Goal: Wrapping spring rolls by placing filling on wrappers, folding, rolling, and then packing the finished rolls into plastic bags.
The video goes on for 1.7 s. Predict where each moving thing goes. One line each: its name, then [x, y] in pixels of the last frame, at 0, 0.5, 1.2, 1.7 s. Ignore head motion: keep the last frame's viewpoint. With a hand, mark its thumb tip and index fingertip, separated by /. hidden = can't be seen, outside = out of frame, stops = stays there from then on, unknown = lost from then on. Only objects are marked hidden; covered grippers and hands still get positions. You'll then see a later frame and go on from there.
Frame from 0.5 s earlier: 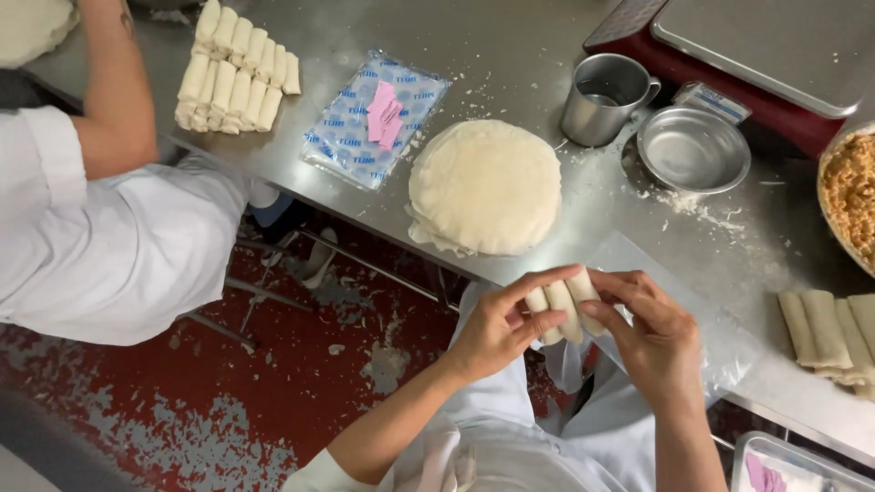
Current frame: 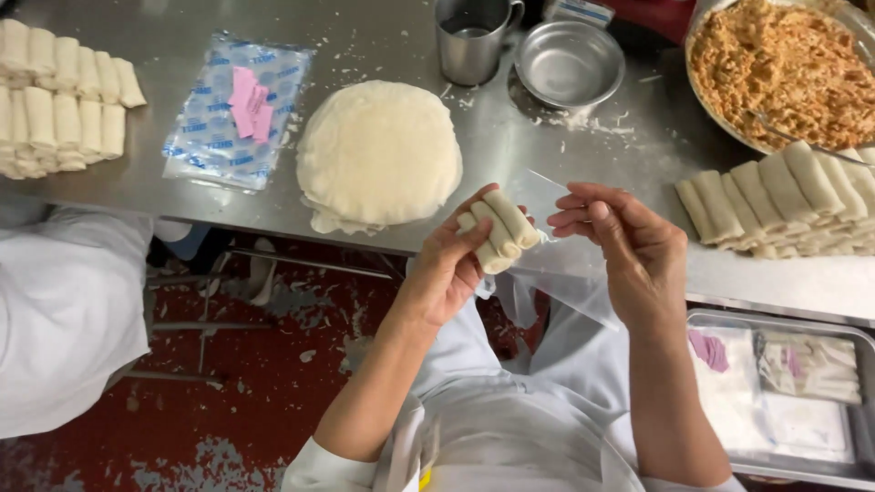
bunch of spring rolls: [496, 231] [529, 237] [694, 230] [748, 213]
single spring roll: [812, 178] [812, 178] [843, 161] [846, 200]
left hand: [489, 219]/[491, 182] [503, 220]/[506, 186] [728, 213]/[730, 200] [798, 230]/[812, 177]
right hand: [590, 206]/[565, 191] [532, 259]/[538, 214] [814, 180]/[835, 170] [783, 224]/[814, 202]

